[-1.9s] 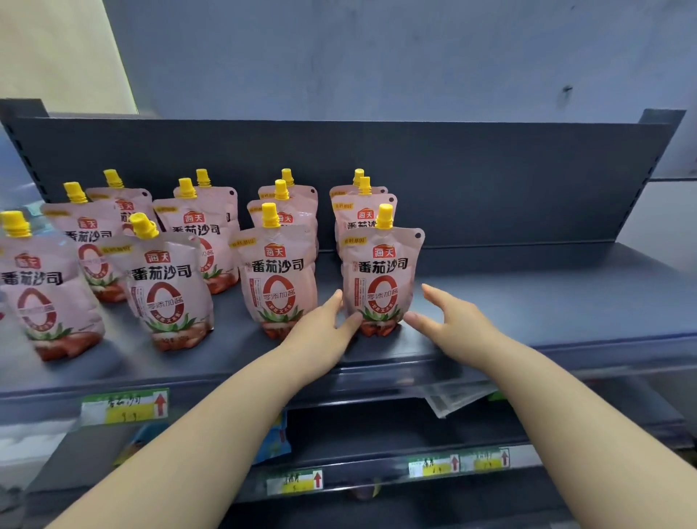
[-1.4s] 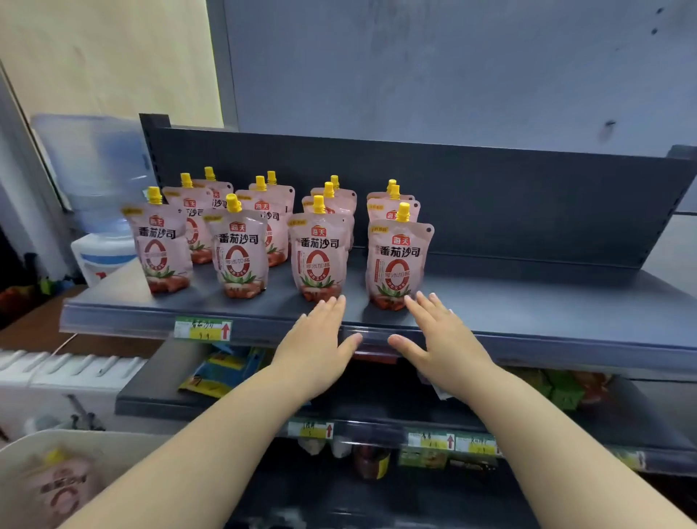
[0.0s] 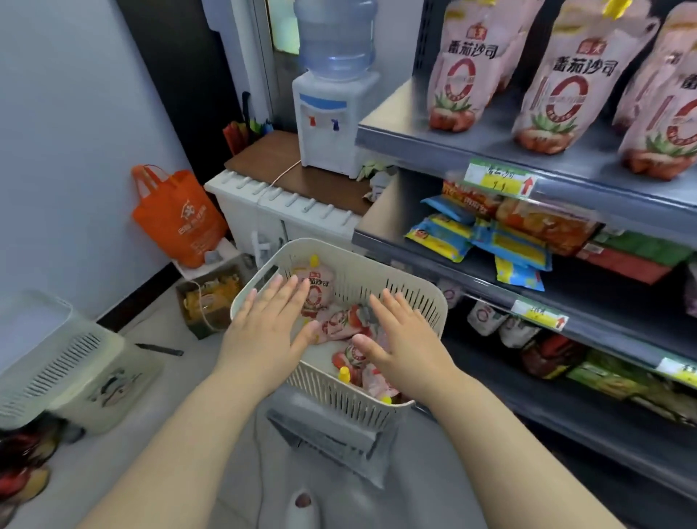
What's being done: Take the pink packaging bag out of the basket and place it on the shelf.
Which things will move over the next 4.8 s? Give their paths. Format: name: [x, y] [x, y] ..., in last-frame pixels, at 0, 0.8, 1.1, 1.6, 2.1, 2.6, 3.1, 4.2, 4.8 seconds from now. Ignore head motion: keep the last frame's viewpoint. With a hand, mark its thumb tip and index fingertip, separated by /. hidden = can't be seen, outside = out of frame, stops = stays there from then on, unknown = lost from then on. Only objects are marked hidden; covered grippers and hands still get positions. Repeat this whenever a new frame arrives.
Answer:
pink ketchup pouch with yellow cap: [341, 323] [341, 323] [341, 323] [341, 320] [320, 331] [295, 334] [308, 322] [308, 346] [344, 320]
left hand: [316, 318]/[304, 271] [324, 309]/[318, 280] [318, 304]/[314, 278] [316, 292]/[326, 270] [303, 299]/[316, 279] [297, 303]/[300, 308] [298, 303]/[308, 299] [309, 316]/[322, 318] [313, 290]/[308, 293]
right hand: [354, 333]/[371, 288] [357, 332]/[368, 308] [346, 312]/[358, 296] [357, 307]/[359, 313] [319, 310]/[325, 317] [307, 323]/[307, 317] [307, 330]/[323, 315] [324, 342]/[328, 326] [348, 319]/[353, 323]

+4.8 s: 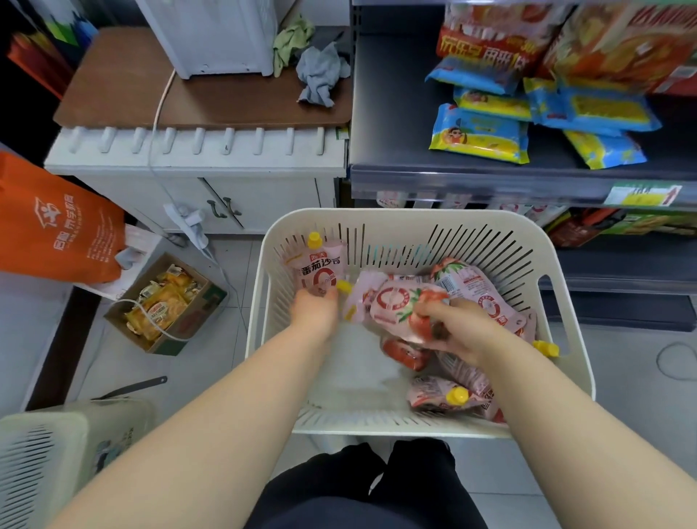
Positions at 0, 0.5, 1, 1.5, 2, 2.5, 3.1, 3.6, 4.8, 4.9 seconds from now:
pink ketchup pouch with yellow cap: [395, 305] [383, 311] [358, 311] [322, 319] [318, 334] [332, 304] [336, 297] [378, 227] hidden hidden
pink ketchup pouch with yellow cap: [319, 269] [319, 269] [319, 269] [319, 271] [321, 287] [376, 286] [366, 275] [466, 214] hidden hidden
left hand: [333, 282]/[321, 284] [367, 267]/[380, 280] [344, 276]/[357, 281] [311, 312]/[318, 301] [294, 337]/[298, 319] [313, 303]/[320, 301] [328, 283]/[331, 277] [356, 196]/[360, 187] unknown
right hand: [410, 308]/[415, 306] [382, 301]/[382, 292] [389, 248]/[358, 277] [326, 264]/[332, 239] [328, 286]/[319, 269] [383, 273]/[381, 265] [375, 265]/[368, 250] [493, 176]/[484, 204] unknown

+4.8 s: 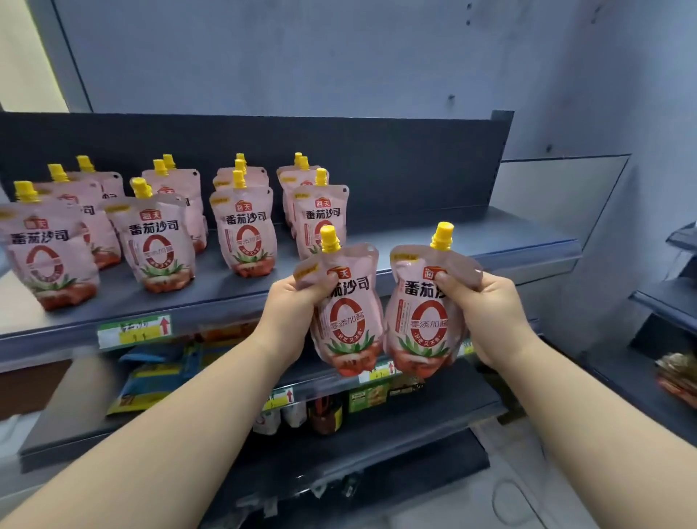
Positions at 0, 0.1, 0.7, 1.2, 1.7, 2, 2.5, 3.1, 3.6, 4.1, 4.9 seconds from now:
pink ketchup pouch with yellow cap: [346, 312] [356, 302] [396, 237] [392, 210] [392, 212] [393, 213] [387, 215] [364, 203] stops
pink ketchup pouch with yellow cap: [427, 311] [427, 298] [447, 218] [384, 174] [350, 191] [345, 191] [351, 181] stops
left hand: [336, 277]/[344, 273] [346, 268]/[356, 267] [388, 211]/[396, 213] [385, 189]/[391, 190] [386, 194]/[394, 191] [387, 197]/[393, 186] [376, 190]/[380, 191] [352, 176]/[356, 176] [351, 178]/[351, 178] [363, 162]/[354, 150] [307, 222]/[296, 185]
right hand: [438, 270]/[430, 273] [438, 260]/[431, 262] [457, 194]/[452, 192] [391, 163]/[387, 166] [358, 175]/[356, 179] [355, 175]/[352, 178] [379, 161]/[374, 154] [373, 181]/[367, 181] [375, 173]/[370, 182] [397, 155]/[388, 145] [313, 213]/[307, 180]

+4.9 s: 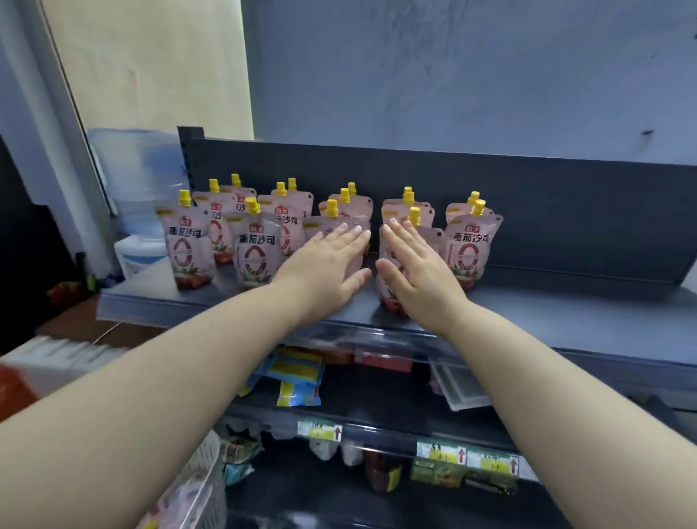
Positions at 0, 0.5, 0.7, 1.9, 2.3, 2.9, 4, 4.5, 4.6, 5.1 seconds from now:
pink ketchup pouch with yellow cap: hidden hidden hidden [126, 509] [138, 507] [149, 504] [138, 509] [139, 502] [135, 498] [40, 491]
left hand: [369, 266]/[370, 223] [200, 395]/[187, 346] [142, 452]/[124, 413] [60, 494]/[71, 453] outside/[175, 509] outside/[173, 514] outside/[151, 513] outside outside [96, 460]/[96, 465]
right hand: [377, 258]/[383, 220] [201, 388]/[206, 345] [184, 435]/[187, 393] [138, 474]/[158, 446] [144, 473]/[161, 452] [136, 512]/[156, 505] [151, 506]/[178, 503] outside outside [110, 451]/[99, 458]

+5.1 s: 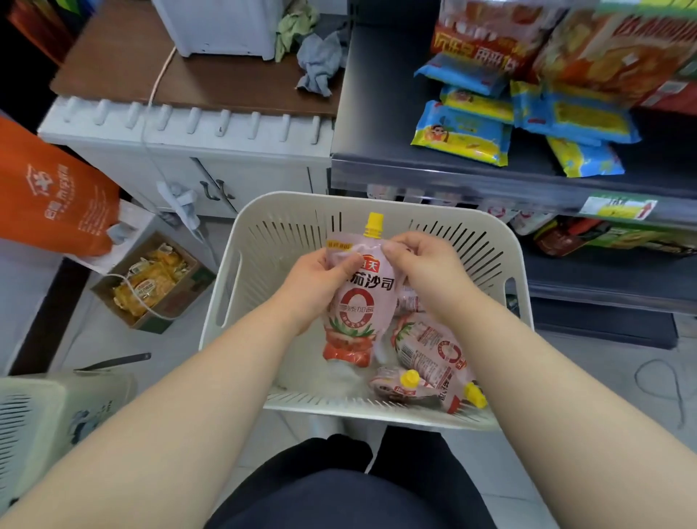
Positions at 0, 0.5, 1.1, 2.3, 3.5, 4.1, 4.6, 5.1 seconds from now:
pink ketchup pouch with yellow cap: [358, 302] [308, 268] [296, 252] [314, 281] [323, 269] [336, 254] [637, 181] hidden
pink ketchup pouch with yellow cap: [347, 316] [347, 316] [344, 325] [352, 299] [355, 289] [400, 239] outside hidden
left hand: [364, 254]/[365, 259] [313, 235]/[319, 234] [298, 221]/[308, 224] [301, 273]/[312, 272] [330, 268]/[328, 260] [327, 231]/[330, 204] [665, 84]/outside unknown
right hand: [381, 243]/[378, 253] [386, 222]/[355, 235] [352, 288]/[357, 283] [359, 299]/[355, 287] [362, 281]/[362, 274] [422, 211]/[415, 237] outside unknown

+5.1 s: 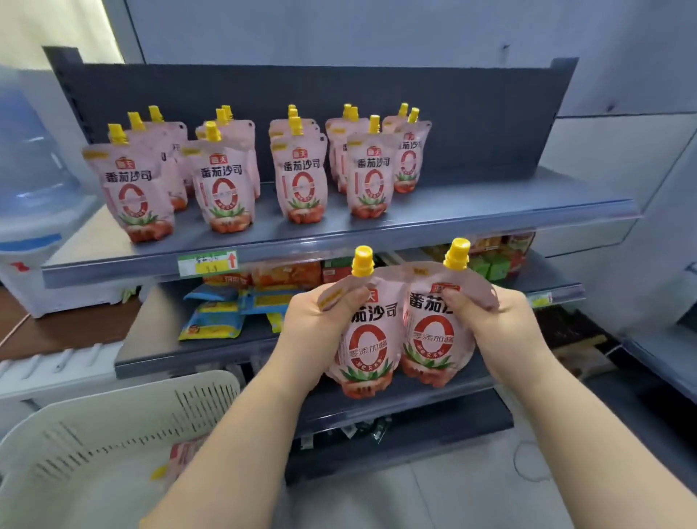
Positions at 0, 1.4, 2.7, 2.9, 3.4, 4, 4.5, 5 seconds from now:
pink ketchup pouch with yellow cap: [367, 335] [454, 155] [446, 160] stops
pink ketchup pouch with yellow cap: [438, 324] [503, 158] [469, 136] [464, 134] [446, 143] [462, 131] stops
left hand: [365, 286]/[376, 283] [458, 125]/[458, 125] [467, 129]/[462, 120] [480, 112]/[473, 112] [477, 108]/[469, 106] [484, 113]/[475, 104] [503, 103]/[486, 88] [514, 161]/[497, 122]
right hand: [445, 289]/[436, 288] [517, 140]/[507, 140] [468, 116]/[466, 116] [460, 111]/[459, 115] [447, 122]/[442, 128] [474, 106]/[474, 86] [502, 102]/[487, 79] [536, 151]/[508, 121]

